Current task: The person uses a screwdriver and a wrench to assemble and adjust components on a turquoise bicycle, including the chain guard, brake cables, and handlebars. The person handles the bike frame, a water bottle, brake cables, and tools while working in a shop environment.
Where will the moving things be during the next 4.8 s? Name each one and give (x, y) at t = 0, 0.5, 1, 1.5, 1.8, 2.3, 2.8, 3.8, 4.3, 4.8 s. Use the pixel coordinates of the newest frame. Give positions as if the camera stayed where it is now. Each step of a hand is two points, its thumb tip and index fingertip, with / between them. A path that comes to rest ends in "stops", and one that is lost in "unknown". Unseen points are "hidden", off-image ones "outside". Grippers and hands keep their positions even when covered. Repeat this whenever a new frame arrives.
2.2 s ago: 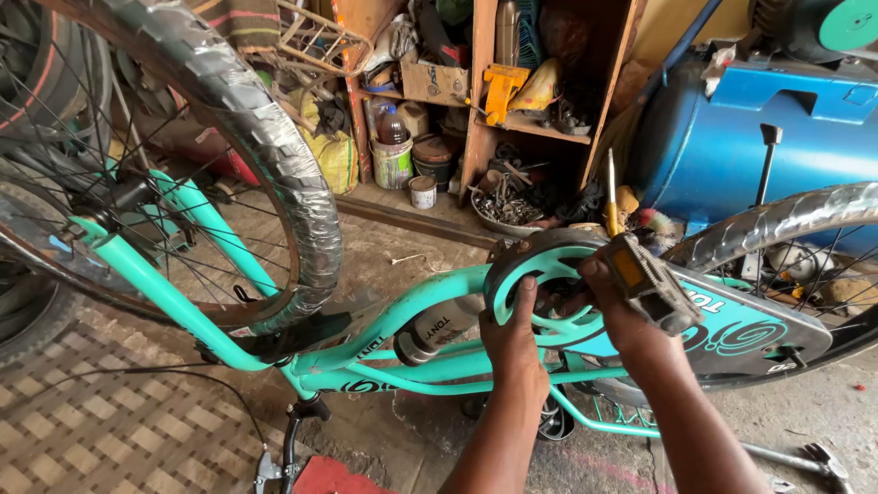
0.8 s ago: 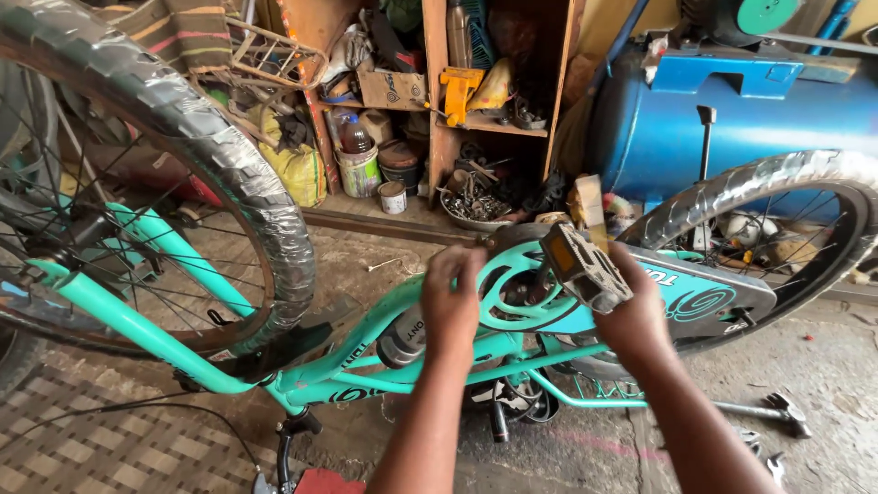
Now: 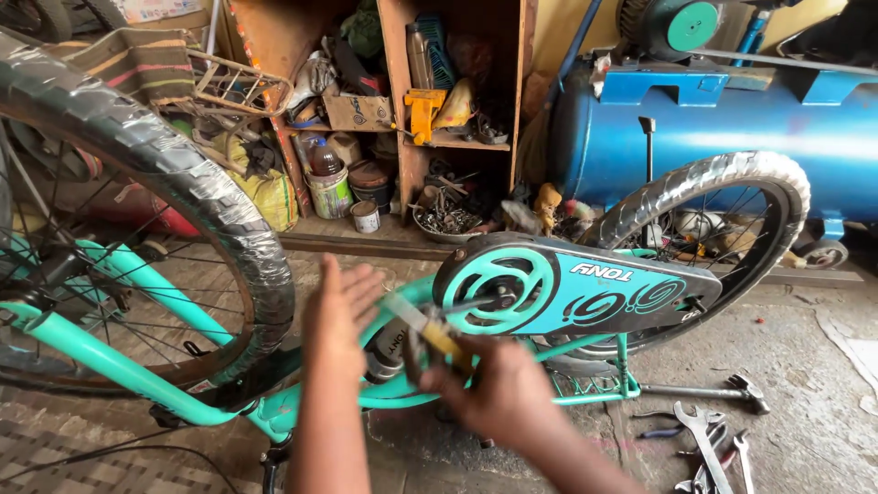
turquoise bicycle: (418, 350) (431, 345) (457, 341) stops
green-handled screwdriver with yellow shaft: (439, 339) (598, 348) (788, 332) (757, 334) (746, 326) (745, 324) (732, 330) (737, 320) (743, 318) (734, 316)
left hand: (324, 257)/(369, 267) (415, 270)/(425, 289) (593, 219)/(576, 221) (728, 311)/(697, 299) (683, 300)/(685, 302) (697, 302)/(690, 291) (701, 303)/(683, 290) (694, 297)/(682, 290) (684, 249)/(682, 257) (687, 253)/(686, 248)
right hand: (424, 380)/(452, 352) (607, 349)/(591, 332) (756, 341)/(753, 331) (760, 357)/(761, 339) (756, 339)/(754, 324) (760, 338)/(753, 328) (748, 335)/(742, 340) (742, 333)/(745, 326) (745, 327)/(748, 320) (749, 326)/(740, 326)

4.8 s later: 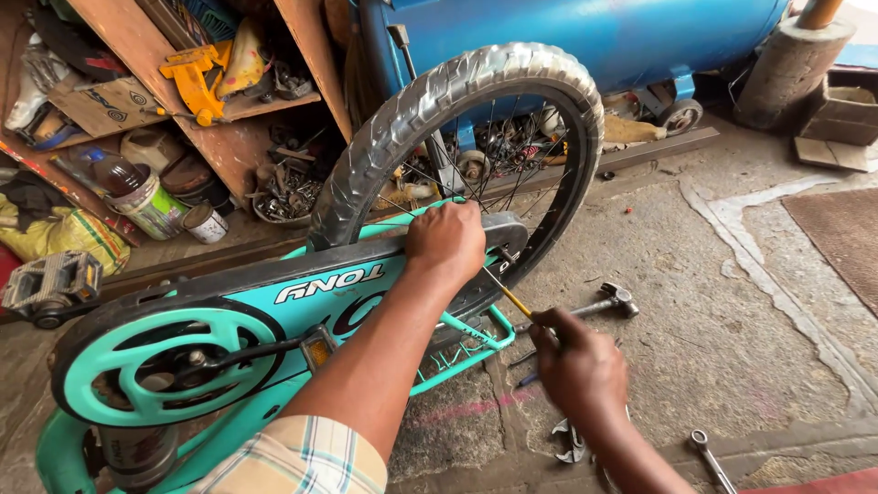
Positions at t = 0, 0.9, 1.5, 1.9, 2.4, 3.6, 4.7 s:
turquoise bicycle: (247, 409) (247, 409) (247, 409) (247, 409) (247, 409) (247, 409) (209, 443)
green-handled screwdriver with yellow shaft: (525, 310) (526, 303) (525, 302) (532, 309) (518, 298) outside outside
left hand: (461, 236)/(464, 226) (459, 239)/(459, 240) (463, 244)/(462, 247) (467, 238)/(468, 244) (388, 272)/(354, 233) outside outside
right hand: (539, 323)/(536, 318) (538, 325)/(532, 306) (538, 330)/(533, 305) (541, 324)/(537, 310) (502, 309)/(528, 308) outside outside

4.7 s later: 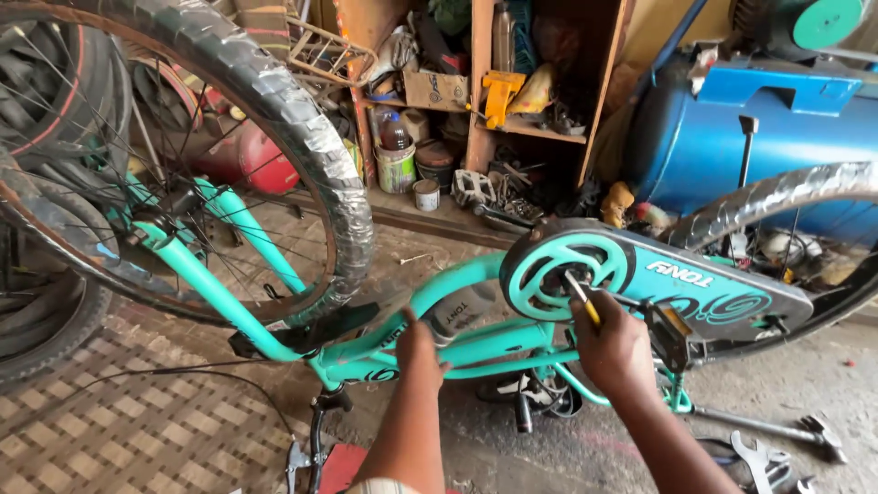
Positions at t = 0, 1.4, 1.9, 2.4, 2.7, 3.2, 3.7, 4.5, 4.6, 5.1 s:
turquoise bicycle: (480, 336) (498, 340) (442, 271) (433, 209) (431, 205) (402, 264) (398, 285) (387, 272) (388, 276) (377, 293)
green-handled screwdriver with yellow shaft: (591, 310) (417, 292) (441, 185) (632, 19) (652, 116) (524, 313) (522, 360) (501, 309) (449, 308) (313, 419)
left hand: (408, 304)/(431, 326) (419, 340)/(444, 333) (358, 254)/(398, 227) (321, 65)/(323, 62) outside (497, 204)/(466, 166) (480, 242)/(452, 200) (430, 244)/(408, 218) (401, 262)/(379, 241) (301, 374)/(289, 367)
right hand: (576, 304)/(584, 305) (439, 294)/(440, 285) (449, 205)/(476, 167) (553, 60)/(587, 30) (585, 114)/(602, 106) (511, 284)/(517, 289) (504, 330)/(509, 330) (489, 324)/(505, 323) (435, 323)/(451, 319) (319, 432)/(320, 429)

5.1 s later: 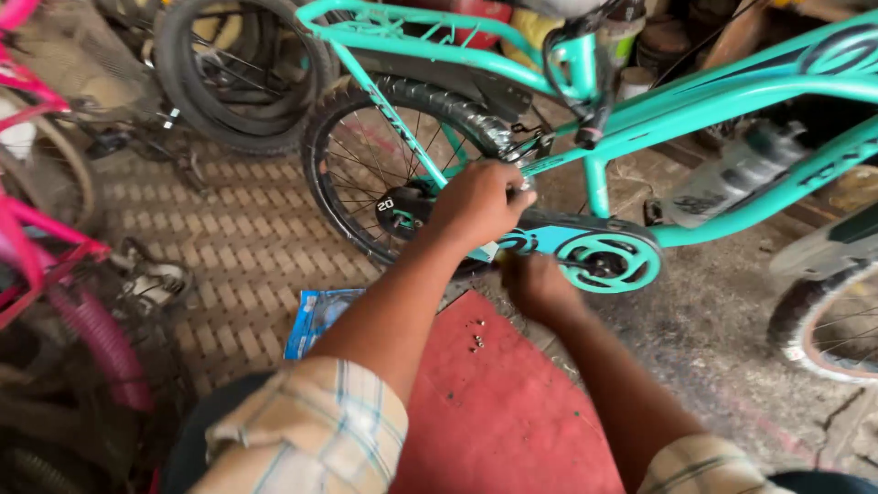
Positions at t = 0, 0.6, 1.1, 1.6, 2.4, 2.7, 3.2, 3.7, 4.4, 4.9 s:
green-handled screwdriver with yellow shaft: (505, 257) hidden hidden (549, 214) (723, 198) (687, 206) (668, 211) (672, 212) (659, 218) (659, 218)
left hand: (537, 200)/(523, 190) (558, 214)/(541, 214) (541, 196)/(530, 187) (595, 145)/(582, 129) (631, 238)/(629, 201) (628, 236)/(629, 211) (633, 237)/(633, 228) (634, 242)/(633, 227) (634, 241)/(634, 223) (634, 235)/(635, 227)
right hand: (509, 270)/(506, 268) (489, 329)/(491, 328) (465, 319)/(473, 317) (529, 229)/(542, 228) (703, 219)/(704, 207) (669, 223)/(669, 216) (657, 223)/(657, 217) (659, 223)/(659, 223) (643, 230)/(645, 219) (646, 224)/(651, 224)

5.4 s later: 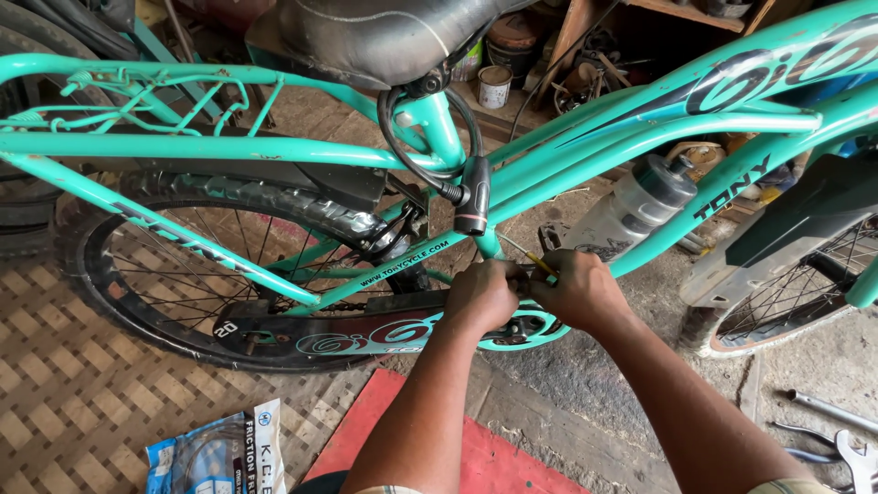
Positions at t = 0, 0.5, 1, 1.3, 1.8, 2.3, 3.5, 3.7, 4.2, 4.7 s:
green-handled screwdriver with yellow shaft: (543, 266) (587, 255) (619, 269) (610, 247) (608, 227) (587, 229) (559, 235) stops
left hand: (511, 288)/(521, 278) (528, 286)/(525, 283) (522, 275)/(524, 272) (525, 278)/(520, 272) (522, 278)/(525, 277) (516, 275)/(524, 275) (511, 280)/(527, 275) (520, 290)/(529, 275) (525, 300)/(523, 272) (523, 299)/(516, 270)
right hand: (528, 285)/(538, 277) (598, 269)/(587, 252) (639, 279)/(629, 258) (630, 248)/(627, 219) (634, 198)/(664, 163) (609, 201)/(636, 165) (567, 202)/(571, 141) (553, 212)/(565, 145) (558, 214)/(560, 150) (546, 215)/(553, 158)

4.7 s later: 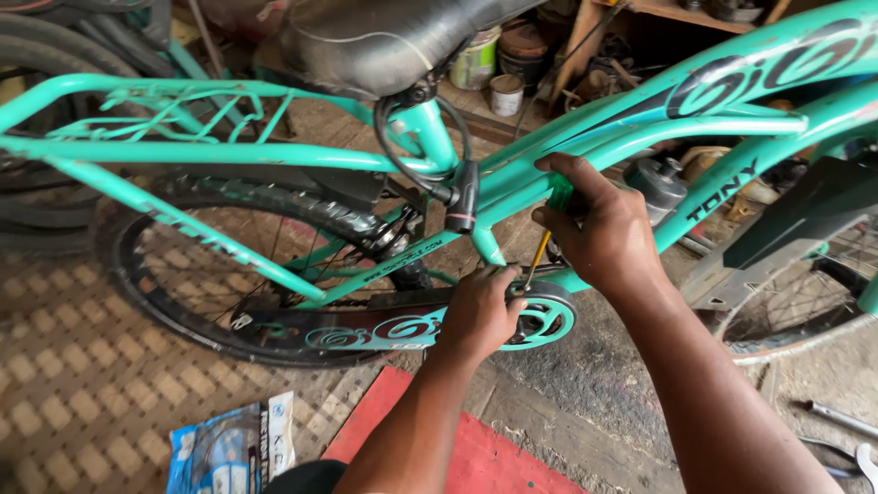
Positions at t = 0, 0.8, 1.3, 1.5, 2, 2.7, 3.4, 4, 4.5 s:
left hand: (522, 300)/(516, 272) (624, 387)/(598, 378) (454, 375)/(453, 364) (478, 403)/(440, 386) (528, 274)/(528, 268) (524, 275)/(527, 278) (523, 279)/(523, 280) (522, 278)/(524, 280) (528, 299)/(524, 275)
right hand: (539, 217)/(544, 163) (531, 212)/(540, 162) (534, 213)/(543, 164) (534, 212)/(540, 159) (549, 202)/(538, 147) (542, 207)/(551, 156) (570, 204)/(552, 160) (572, 209)/(552, 169) (562, 212)/(547, 170)

